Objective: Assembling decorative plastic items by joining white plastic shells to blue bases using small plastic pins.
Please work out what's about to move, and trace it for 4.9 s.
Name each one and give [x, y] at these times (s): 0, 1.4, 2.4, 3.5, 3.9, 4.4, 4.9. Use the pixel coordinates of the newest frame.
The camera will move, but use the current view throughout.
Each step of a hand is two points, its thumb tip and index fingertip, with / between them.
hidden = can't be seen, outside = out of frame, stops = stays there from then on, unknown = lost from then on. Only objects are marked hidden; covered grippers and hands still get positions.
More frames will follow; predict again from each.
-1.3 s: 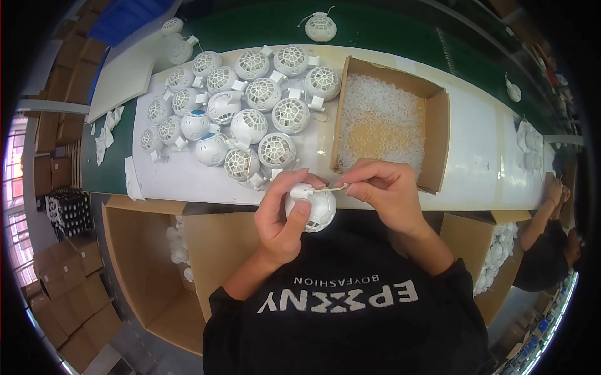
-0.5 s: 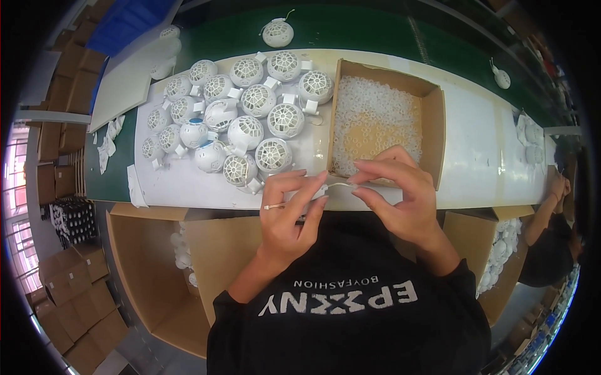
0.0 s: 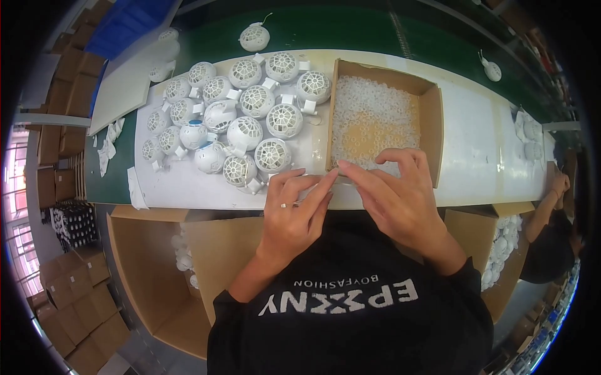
white lattice ball with blue base: [310, 199] [323, 208] [316, 218] hidden hidden hidden hidden
white lattice ball with blue base: [151, 150] [151, 150] [151, 150] [149, 159] [147, 221] [271, 168] [278, 168]
left hand: [324, 194]/[335, 172] [334, 205]/[334, 177] [319, 213]/[322, 181] [156, 167]/[149, 149] [130, 218]/[139, 203] [278, 174]/[276, 166] [301, 171]/[295, 165]
right hand: [373, 186]/[350, 163] [350, 203]/[350, 193] [338, 211]/[336, 200] [356, 151]/[362, 148] [359, 135]/[362, 133] [355, 166]/[353, 156] [318, 172]/[315, 160]

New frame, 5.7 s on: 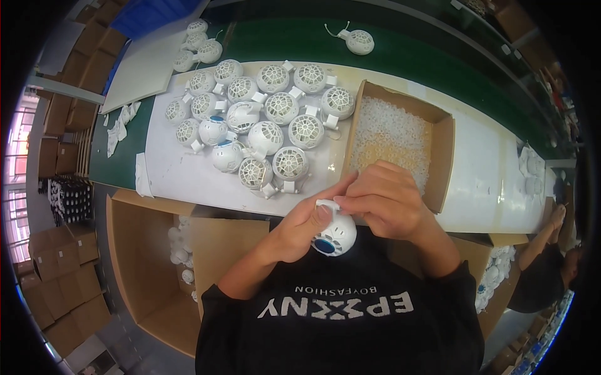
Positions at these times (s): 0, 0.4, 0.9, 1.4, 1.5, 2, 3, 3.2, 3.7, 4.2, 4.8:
white lattice ball with blue base: [333, 233] [341, 225] [335, 219] [319, 231] [319, 231] [329, 203] [342, 211] [342, 215] [348, 226] [348, 223] hidden
left hand: [333, 208]/[348, 174] [351, 213]/[351, 183] [292, 201]/[328, 189] [287, 226]/[295, 205] [289, 227]/[293, 209] [322, 195]/[316, 185] [344, 210]/[346, 178] [341, 210]/[347, 175] [347, 200]/[356, 181] [348, 222]/[355, 179] [173, 252]/[150, 238]
right hand: [351, 204]/[347, 199] [356, 206]/[355, 196] [385, 168]/[385, 165] [377, 175]/[375, 174] [377, 173]/[375, 173] [378, 184]/[376, 178] [354, 200]/[350, 189] [353, 207]/[350, 200] [365, 201]/[370, 201] [357, 219]/[356, 208] [380, 170]/[381, 166]

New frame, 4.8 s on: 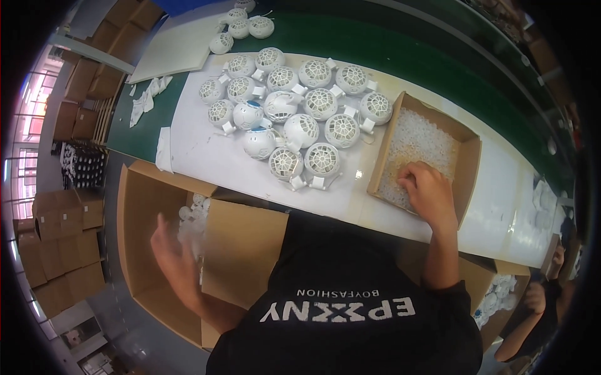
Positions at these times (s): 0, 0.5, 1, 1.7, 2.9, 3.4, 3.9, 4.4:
white lattice ball with blue base: [285, 163] [287, 166] [273, 202] [343, 189] [360, 231] [345, 229] [349, 238] [330, 215]
left hand: [186, 232]/[164, 214] [286, 186]/[300, 172] [255, 195]/[266, 178] [346, 192]/[341, 188] [369, 219]/[377, 177] [352, 221]/[355, 195] [330, 231]/[349, 217] [327, 204]/[333, 200]
right hand: [404, 180]/[406, 178] [403, 173]/[402, 170] [403, 175]/[401, 168] [374, 198]/[373, 187] [372, 216]/[376, 209] [391, 206]/[393, 196] [409, 171]/[415, 170] [400, 187]/[401, 179]

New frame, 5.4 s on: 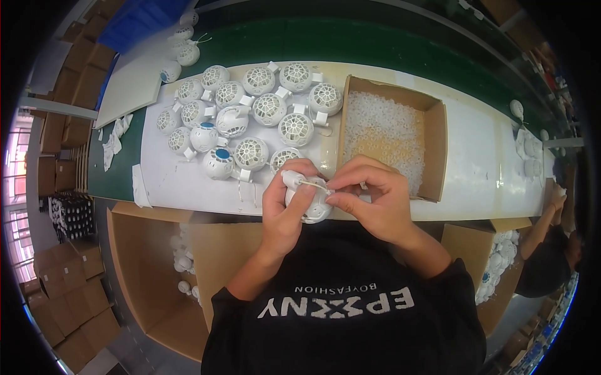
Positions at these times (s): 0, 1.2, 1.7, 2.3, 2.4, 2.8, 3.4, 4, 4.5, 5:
white lattice ball with blue base: [311, 200] [317, 202] [324, 226] [299, 220] [298, 221] [300, 214] [188, 242] hidden hidden hidden
white lattice ball with blue base: [287, 160] [287, 160] [287, 160] [287, 160] [287, 160] [287, 160] [287, 160] [310, 174] [288, 202] [312, 201]
left hand: [308, 184]/[314, 176] [335, 204]/[330, 167] [319, 197]/[337, 179] [315, 216]/[309, 181] [315, 218]/[308, 183] [313, 219]/[312, 186] [187, 226]/[177, 214] [301, 185]/[325, 169] [284, 188]/[291, 183] [304, 189]/[308, 186]
right hand: [328, 203]/[328, 187] [345, 199]/[344, 188] [343, 200]/[339, 194] [324, 215]/[320, 208] [324, 216]/[320, 209] [332, 220]/[326, 207] [369, 161]/[371, 158] [367, 175]/[368, 173] [366, 149]/[362, 142] [335, 197]/[333, 182]

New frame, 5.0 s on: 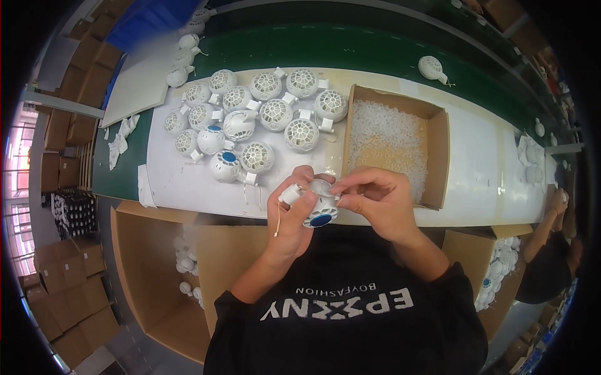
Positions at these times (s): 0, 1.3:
left hand: [309, 193]/[313, 190] [342, 221]/[328, 187]

